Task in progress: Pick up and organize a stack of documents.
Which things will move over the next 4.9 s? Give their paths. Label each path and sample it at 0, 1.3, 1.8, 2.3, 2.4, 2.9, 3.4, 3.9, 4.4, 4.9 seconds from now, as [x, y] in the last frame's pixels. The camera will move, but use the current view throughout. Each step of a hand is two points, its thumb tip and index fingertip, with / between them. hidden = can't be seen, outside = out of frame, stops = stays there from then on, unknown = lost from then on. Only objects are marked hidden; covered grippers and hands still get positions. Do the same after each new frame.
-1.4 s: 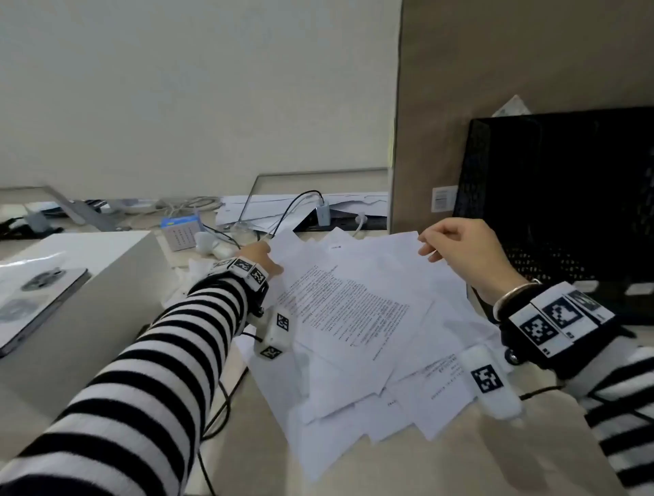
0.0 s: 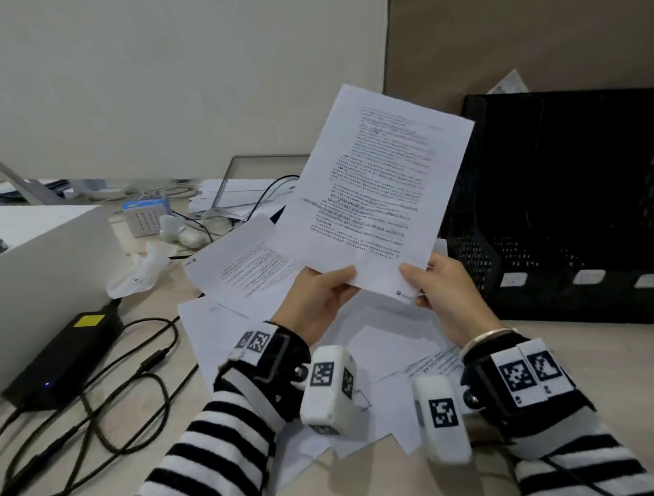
printed white paper sheet: [375, 189] [302, 242] [300, 240] [292, 231] [289, 229] [277, 217] [246, 245] [246, 232] [289, 244] [277, 239]
printed white paper sheet: [373, 327] [373, 327] [367, 325] [414, 260] [431, 219] [360, 207] [352, 277] [370, 289] [383, 248] [375, 255]
left hand: [352, 269]/[359, 258] [289, 289]/[288, 288] [288, 288]/[290, 287] [285, 278]/[288, 271] [285, 276]/[288, 269] [283, 266]/[292, 251] [257, 285]/[260, 275] [259, 278]/[260, 263] [283, 251]/[305, 262] [291, 286]/[294, 274]
right hand: [402, 264]/[393, 256] [426, 300]/[435, 272] [423, 303]/[440, 276] [492, 239]/[472, 246] [495, 218]/[481, 191] [409, 267]/[387, 257] [427, 279]/[419, 277] [433, 295]/[427, 279] [413, 262]/[396, 253] [416, 269]/[406, 276]

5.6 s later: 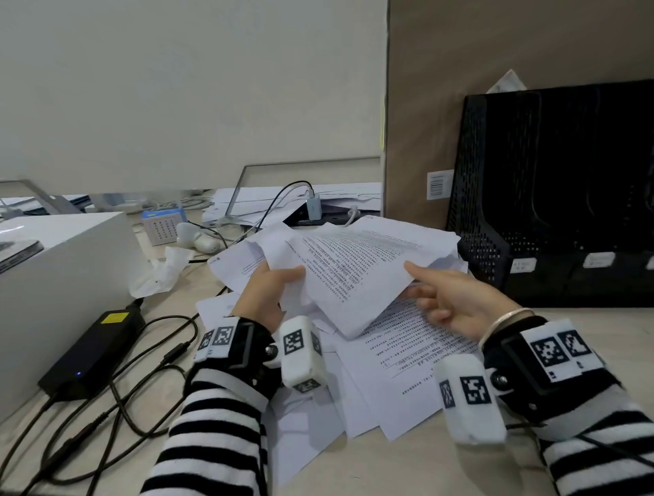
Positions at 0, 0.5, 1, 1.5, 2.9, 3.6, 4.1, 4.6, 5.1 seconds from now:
printed white paper sheet: [278, 251] [289, 252] [283, 244] [282, 196] [282, 209] hidden hidden hidden hidden
printed white paper sheet: [358, 266] [378, 257] [371, 242] [364, 236] [354, 203] [358, 200] [359, 228] [293, 194] [260, 218]
left hand: [304, 272]/[308, 259] [293, 302]/[296, 303] [299, 283]/[300, 280] [283, 273]/[286, 265] [284, 241]/[303, 244] [301, 253]/[312, 249] [314, 272]/[317, 272] [277, 265]/[281, 270] [254, 270]/[256, 277]
right hand: [400, 266]/[396, 279] [434, 274]/[432, 269] [412, 272]/[403, 273] [449, 275]/[453, 276] [423, 252]/[415, 240] [421, 265]/[407, 263] [420, 285]/[405, 261] [427, 261]/[425, 249] [358, 252]/[378, 252]

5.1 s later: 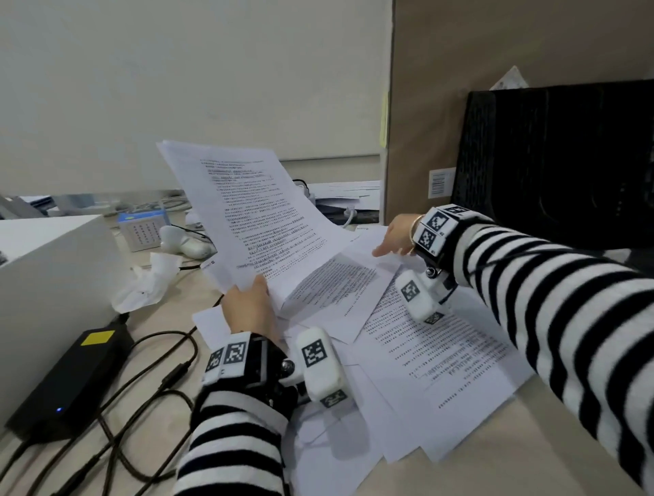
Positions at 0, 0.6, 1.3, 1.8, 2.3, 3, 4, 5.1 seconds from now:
printed white paper sheet: [261, 220] [215, 209] [302, 190] [334, 182] [294, 208] [298, 158] hidden hidden
printed white paper sheet: [332, 286] [393, 172] [395, 220] [416, 238] [430, 205] [382, 229] [374, 214] [244, 222]
printed white paper sheet: [429, 343] [429, 343] [429, 343] [429, 343] [429, 343] [429, 343] [429, 343] [415, 333]
left hand: [257, 277]/[257, 284] [240, 274]/[240, 271] [324, 254]/[325, 258] [325, 275]/[323, 271] [313, 252]/[322, 262] [288, 251]/[281, 264] [331, 266]/[339, 256] [254, 284]/[253, 271]
right hand: [366, 254]/[386, 253] [465, 207]/[456, 213] [403, 283]/[397, 279] [474, 247]/[486, 257] [469, 238]/[464, 239] [462, 275]/[464, 270] [452, 265]/[456, 269] [358, 265]/[358, 252]

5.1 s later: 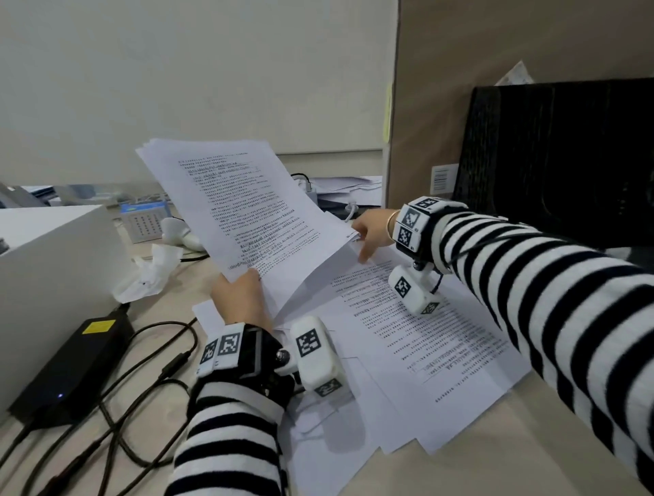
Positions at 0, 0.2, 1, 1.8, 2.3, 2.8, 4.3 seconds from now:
printed white paper sheet: [245, 215] [243, 204] [294, 209] hidden hidden hidden hidden
printed white paper sheet: [414, 327] [404, 327] [442, 199] [417, 210] [425, 178] [424, 198] [423, 217]
left hand: [255, 277]/[254, 263] [253, 271]/[252, 258] [307, 240]/[313, 247] [315, 242]/[328, 250] [342, 246]/[340, 243] [337, 242]/[337, 238] [350, 277]/[351, 273]
right hand: [359, 259]/[359, 247] [373, 236]/[375, 232] [422, 261]/[426, 262] [440, 276]/[430, 258] [432, 261]/[424, 245] [426, 270]/[416, 264] [431, 266]/[421, 259]

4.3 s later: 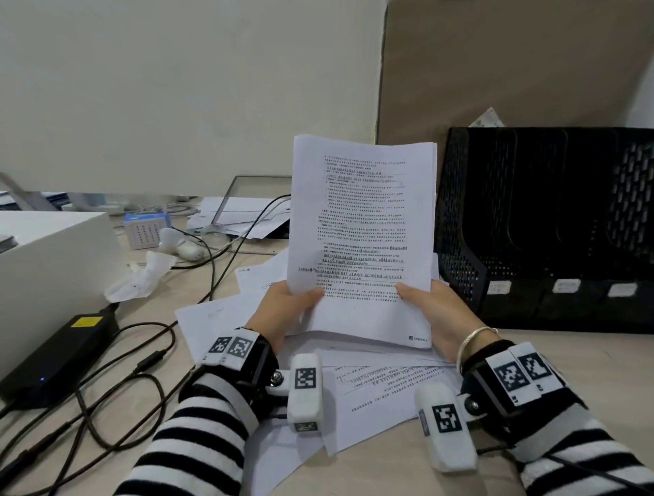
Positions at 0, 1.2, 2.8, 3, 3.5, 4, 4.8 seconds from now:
printed white paper sheet: [363, 237] [267, 213] [269, 210] [289, 209] [277, 193] [294, 229] hidden
printed white paper sheet: hidden [341, 295] [353, 252] [367, 262] [369, 239] [374, 265] [330, 227]
left hand: [321, 291]/[323, 288] [253, 278]/[253, 283] [287, 275]/[292, 262] [297, 278]/[300, 264] [294, 270]/[297, 256] [292, 258]/[306, 269] [301, 291]/[309, 281]
right hand: [396, 285]/[388, 278] [371, 304]/[383, 273] [424, 251]/[417, 278] [393, 281]/[403, 292] [412, 278]/[404, 275] [431, 279]/[418, 273] [423, 268]/[413, 281]

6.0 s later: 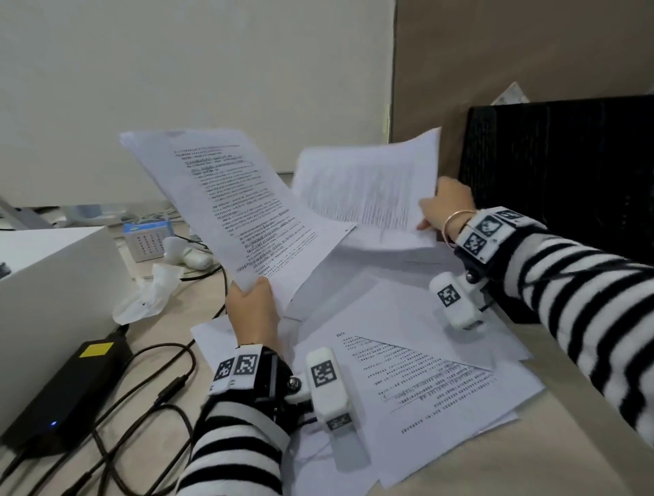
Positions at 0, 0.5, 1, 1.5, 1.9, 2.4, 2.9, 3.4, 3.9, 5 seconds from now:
printed white paper sheet: [240, 210] [297, 232] hidden hidden hidden hidden hidden hidden hidden hidden
printed white paper sheet: [368, 194] [462, 204] [402, 239] [310, 220] [267, 241] [279, 238] [349, 253] [319, 229] [285, 216] hidden
printed white paper sheet: [414, 312] [414, 312] [414, 312] [414, 312] [385, 301] [408, 293] [422, 195] [425, 219] [381, 228] [252, 237]
left hand: [264, 284]/[262, 266] [298, 263]/[304, 267] [333, 286]/[341, 276] [289, 296]/[289, 286] [277, 299]/[276, 274] [285, 298]/[283, 271] [316, 293]/[311, 283] [280, 253]/[304, 263] [310, 280]/[305, 262] [267, 280]/[270, 273]
right hand: [429, 202]/[426, 203] [431, 258]/[439, 265] [449, 278]/[469, 257] [445, 278]/[439, 269] [396, 276]/[403, 248] [422, 243]/[428, 245] [466, 191]/[455, 186] [473, 213]/[458, 206] [433, 259]/[427, 269] [354, 277]/[348, 250]

